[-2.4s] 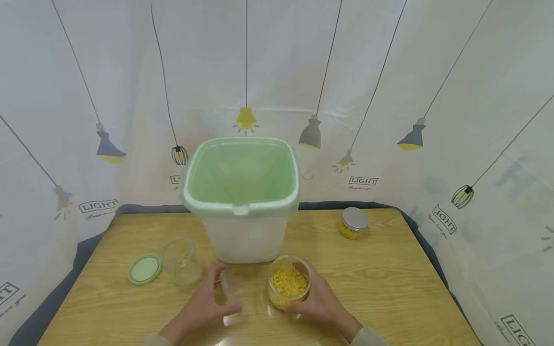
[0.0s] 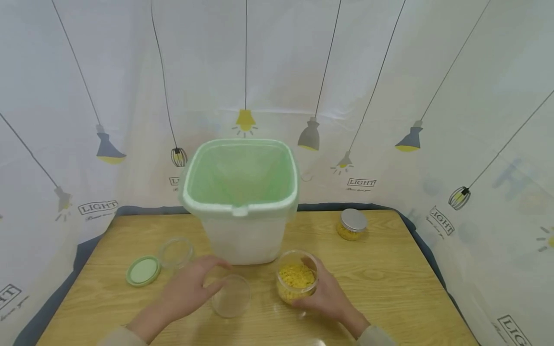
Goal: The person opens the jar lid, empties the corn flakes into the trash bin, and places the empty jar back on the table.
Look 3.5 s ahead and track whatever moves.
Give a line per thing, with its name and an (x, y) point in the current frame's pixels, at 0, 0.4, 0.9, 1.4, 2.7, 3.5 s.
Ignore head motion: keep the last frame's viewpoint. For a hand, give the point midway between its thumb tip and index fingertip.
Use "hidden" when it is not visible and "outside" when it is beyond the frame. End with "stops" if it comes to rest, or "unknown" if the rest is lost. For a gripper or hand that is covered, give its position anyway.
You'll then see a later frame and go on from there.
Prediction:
clear wide plastic jar: (296, 279) (298, 274) (302, 264) (310, 264) (333, 195) (314, 165)
left hand: (231, 267) (204, 232) (192, 198) (203, 196) (209, 192) (205, 196)
right hand: (297, 271) (298, 268) (302, 259) (311, 257) (335, 194) (313, 167)

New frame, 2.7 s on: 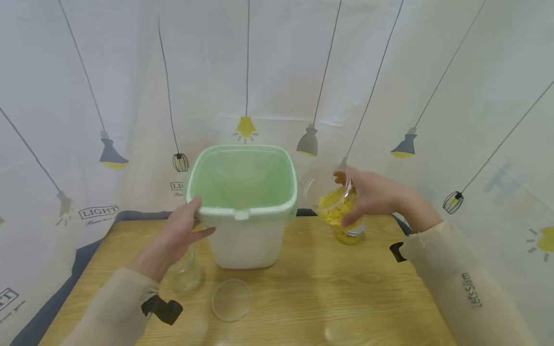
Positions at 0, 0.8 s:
clear wide plastic jar: (332, 198) (313, 169)
right hand: (334, 198) (312, 171)

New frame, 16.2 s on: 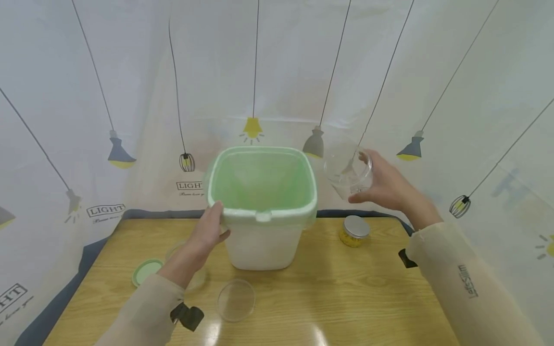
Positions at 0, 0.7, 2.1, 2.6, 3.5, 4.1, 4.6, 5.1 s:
clear wide plastic jar: (349, 170) (350, 220) (301, 288) (289, 290) (281, 289) stops
left hand: (227, 199) (227, 201) (228, 200) (227, 200) (227, 199) (228, 198) (224, 196) (218, 219)
right hand: (349, 175) (346, 220) (303, 279) (291, 283) (283, 284) (283, 282) (296, 280) (318, 272)

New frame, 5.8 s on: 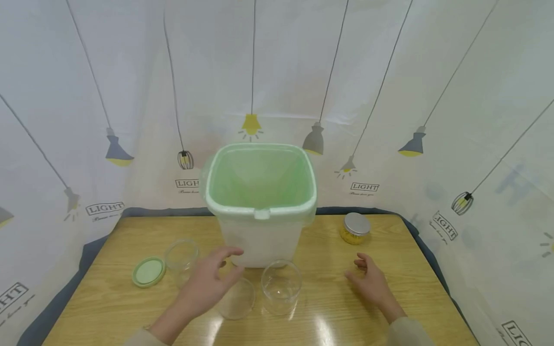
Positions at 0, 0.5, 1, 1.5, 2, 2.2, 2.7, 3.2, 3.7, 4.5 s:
small jar with silver lid: (356, 229) (356, 229) (356, 229) (356, 227) (357, 227) (357, 227) (351, 232) (342, 243) (336, 252) (325, 258)
left hand: (246, 254) (255, 256) (253, 261) (250, 262) (250, 263) (250, 263) (255, 264) (267, 268) (282, 269) (290, 265)
right hand: (349, 257) (358, 244) (358, 233) (355, 228) (354, 227) (353, 227) (347, 229) (339, 240) (332, 248) (321, 254)

